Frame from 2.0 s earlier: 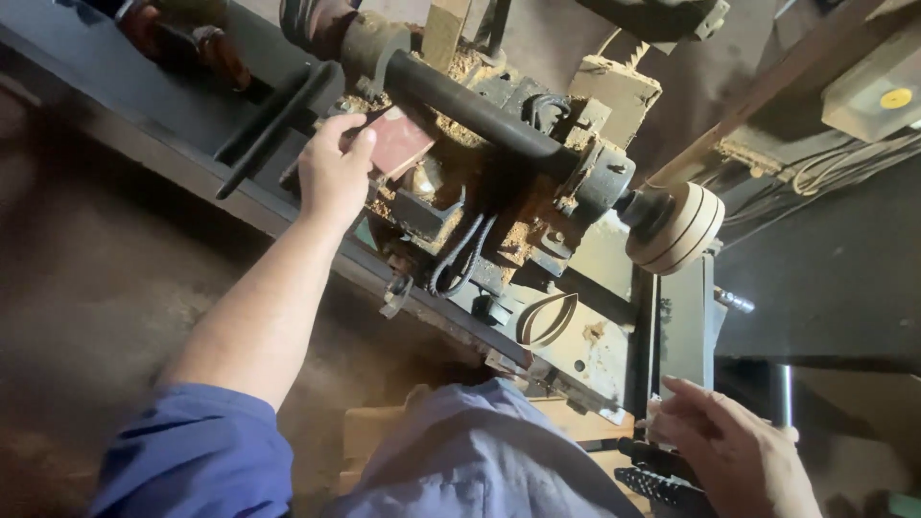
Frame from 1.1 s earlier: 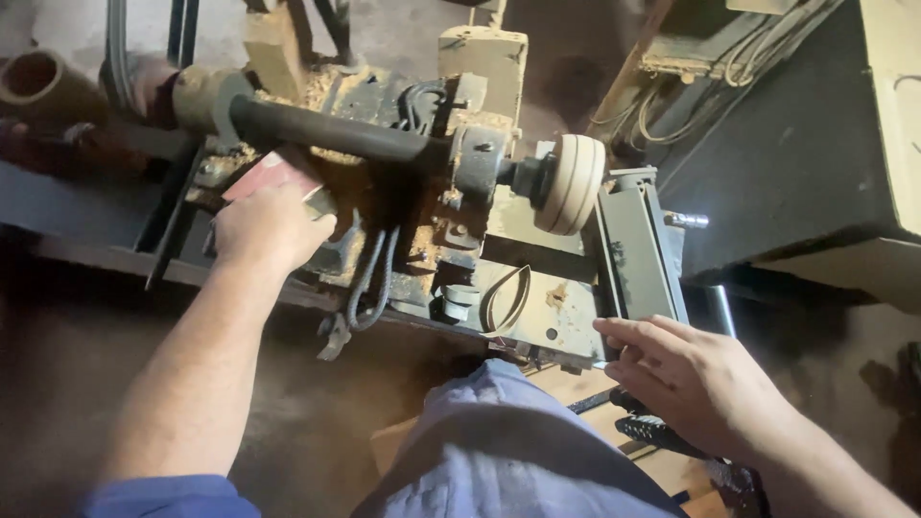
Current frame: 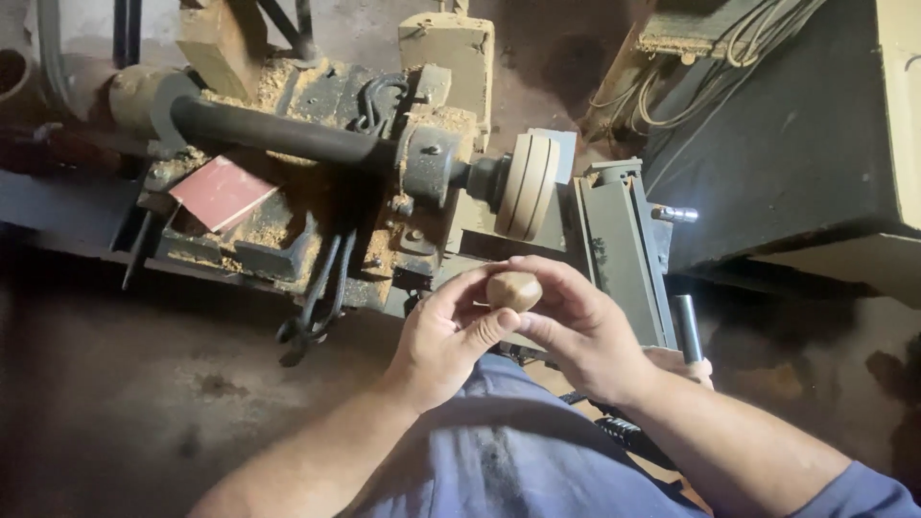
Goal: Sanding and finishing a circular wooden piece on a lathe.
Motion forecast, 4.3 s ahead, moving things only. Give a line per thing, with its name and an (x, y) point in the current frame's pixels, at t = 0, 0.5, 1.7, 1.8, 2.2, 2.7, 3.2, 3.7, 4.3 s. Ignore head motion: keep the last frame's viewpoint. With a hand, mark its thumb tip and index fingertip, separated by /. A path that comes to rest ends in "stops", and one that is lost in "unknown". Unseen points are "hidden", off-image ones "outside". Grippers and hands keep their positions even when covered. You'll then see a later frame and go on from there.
lump of brown wax: (514, 291) (512, 273) (503, 241) (500, 241) (495, 242) (523, 253) (542, 252) (545, 250) (516, 254)
left hand: (513, 318)/(504, 271) (522, 292)/(507, 235) (518, 241)/(497, 243) (516, 238)/(494, 243) (507, 238)/(487, 251) (515, 242)/(509, 262) (544, 237)/(550, 251) (537, 239)/(554, 251) (510, 241)/(503, 261)
right hand: (506, 321)/(506, 255) (529, 293)/(525, 263) (507, 284)/(497, 281) (504, 286)/(496, 277) (497, 292)/(494, 277) (531, 271)/(526, 286) (557, 267)/(550, 279) (559, 268)/(555, 280) (518, 297)/(514, 284)

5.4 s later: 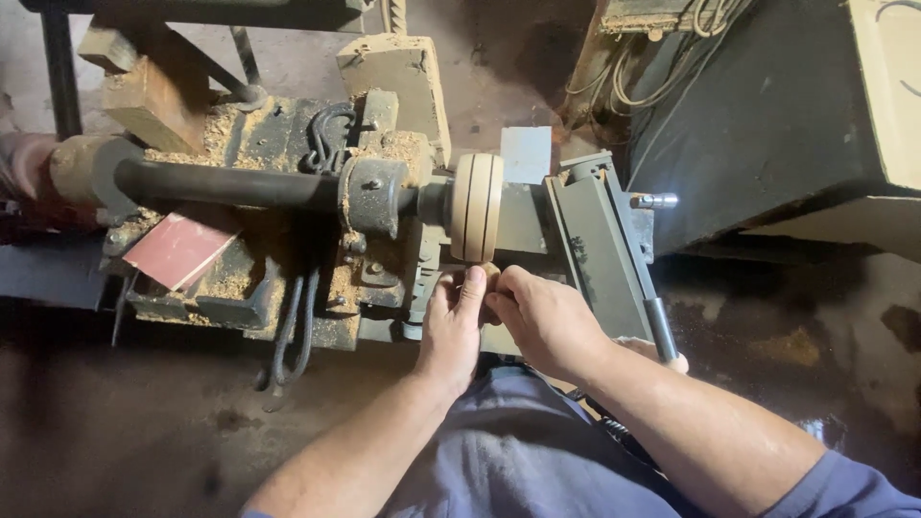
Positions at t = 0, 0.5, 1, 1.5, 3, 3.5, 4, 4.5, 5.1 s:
lump of brown wax: (488, 275) (491, 274) (464, 278) (491, 275) (506, 274) (512, 263) (514, 265) (518, 259) (518, 221)
left hand: (478, 265)/(484, 284) (483, 262)/(489, 277) (446, 269)/(438, 284) (476, 277)/(485, 289) (489, 279)/(510, 285) (498, 272)/(520, 280) (495, 272)/(519, 275) (501, 288)/(524, 298) (465, 363)/(483, 360)
right hand: (500, 299)/(498, 304) (502, 301)/(502, 302) (465, 327)/(462, 306) (501, 288)/(509, 304) (502, 282)/(507, 253) (502, 287)/(516, 240) (498, 285)/(515, 243) (510, 280)/(519, 232) (519, 235)/(518, 199)

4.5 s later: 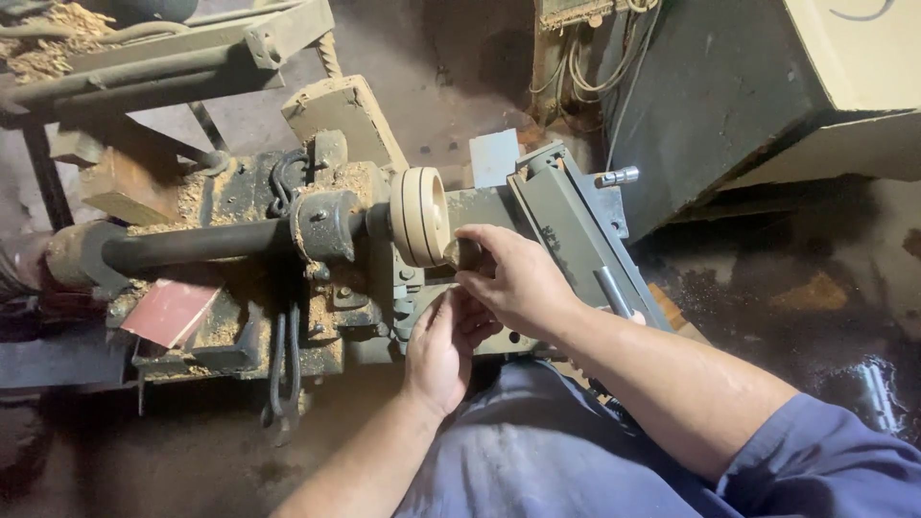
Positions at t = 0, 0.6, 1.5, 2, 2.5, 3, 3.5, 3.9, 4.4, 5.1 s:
lump of brown wax: (463, 255) (454, 220) (461, 216) (453, 207) (452, 201) (449, 197) (451, 196) (460, 201) (461, 238) (458, 234)
left hand: (452, 284)/(476, 289) (441, 363)/(459, 357) (471, 354)/(484, 347) (465, 360)/(477, 353) (459, 360)/(473, 352) (455, 362)/(470, 353) (458, 365)/(473, 355) (460, 368)/(475, 359) (458, 370)/(474, 361) (452, 372)/(467, 366)
right hand: (457, 275)/(460, 230) (454, 231)/(453, 200) (460, 236)/(465, 200) (457, 226)/(461, 188) (453, 218)/(459, 183) (456, 207)/(453, 177) (457, 208)/(456, 182) (460, 210)/(469, 202) (457, 236)/(472, 235) (453, 256)/(459, 229)

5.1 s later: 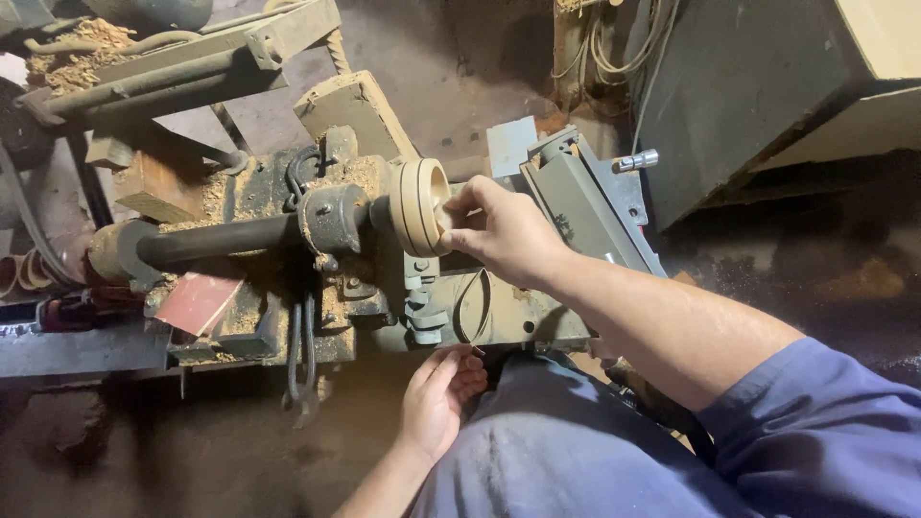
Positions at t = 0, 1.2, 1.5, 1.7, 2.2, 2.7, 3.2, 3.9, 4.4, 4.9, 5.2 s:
lump of brown wax: (450, 220) (457, 211) (458, 214) (456, 210) (447, 202) (447, 227) (436, 266) hidden hidden hidden hidden
left hand: (455, 358)/(470, 351) (449, 355)/(464, 348) (450, 355)/(466, 348) (451, 353)/(465, 346) (450, 349)/(463, 340) (460, 345)/(471, 340) (444, 341)/(461, 334) (435, 350)/(429, 347) (405, 332)/(405, 342) (399, 337)/(400, 344) (398, 341)/(393, 344)
right hand: (446, 242)/(452, 216) (448, 229)/(453, 203) (455, 229)/(451, 201) (449, 228)/(448, 203) (447, 219)/(449, 186) (445, 236)/(454, 213) (437, 290)/(437, 258) (469, 380)/(478, 349) (460, 363)/(479, 339) (462, 357)/(484, 333) (437, 351)/(459, 337)

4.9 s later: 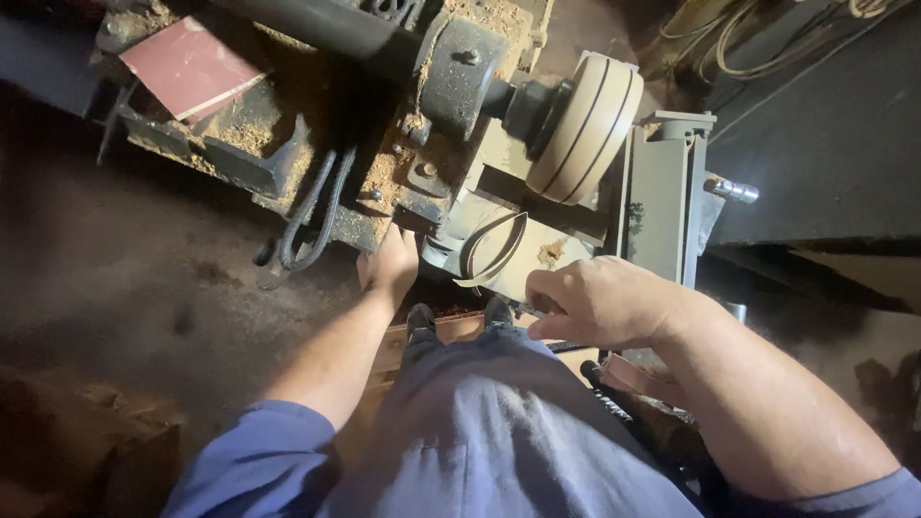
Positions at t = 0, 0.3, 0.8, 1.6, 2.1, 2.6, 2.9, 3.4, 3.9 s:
pinkish polishing cloth: (640, 378) (640, 378) (640, 378) (548, 354) (546, 208) (542, 203) (537, 203) (552, 221) (535, 218)
left hand: (407, 237)/(400, 242) (408, 243)/(397, 241) (410, 316)/(410, 288) (543, 383)/(536, 390) (530, 182)/(501, 211) (533, 175)/(501, 209) (523, 173)/(496, 209) (514, 195)/(491, 209) (510, 180)/(485, 205)
right hand: (523, 329)/(553, 311) (525, 324)/(551, 318) (783, 365)/(798, 298) (565, 388)/(574, 374) (547, 232)/(551, 264) (532, 229)/(538, 276) (526, 227)/(527, 276) (556, 228)/(547, 257) (526, 233)/(506, 224)

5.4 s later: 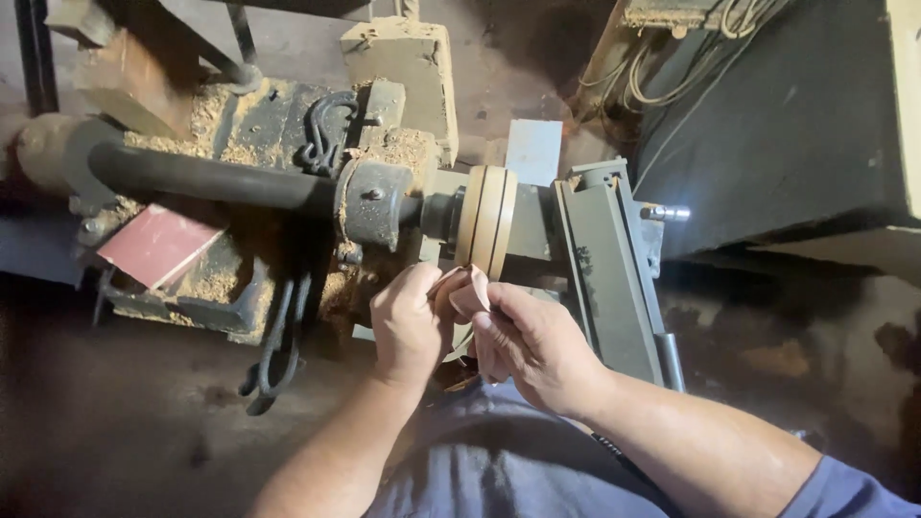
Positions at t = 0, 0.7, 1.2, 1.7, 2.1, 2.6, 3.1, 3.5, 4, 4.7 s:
pinkish polishing cloth: (473, 299) (475, 297) (465, 300) (458, 296) (455, 293) (465, 291) (467, 289) (470, 290) (472, 292) (493, 276)
left hand: (462, 268)/(442, 298) (467, 268)/(448, 296) (456, 272)/(440, 296) (444, 278)/(434, 295) (445, 272)/(428, 293) (439, 277)/(424, 302) (455, 264)/(440, 302) (460, 263)/(446, 301) (464, 269)/(447, 299) (460, 287)/(448, 270)
right hand: (473, 314)/(463, 327) (472, 308)/(472, 327) (466, 317)/(450, 323) (453, 317)/(442, 314) (455, 315)/(441, 303) (467, 308)/(449, 305) (466, 306)/(457, 306) (469, 304)/(464, 308) (473, 298)/(466, 304) (507, 280)/(514, 274)

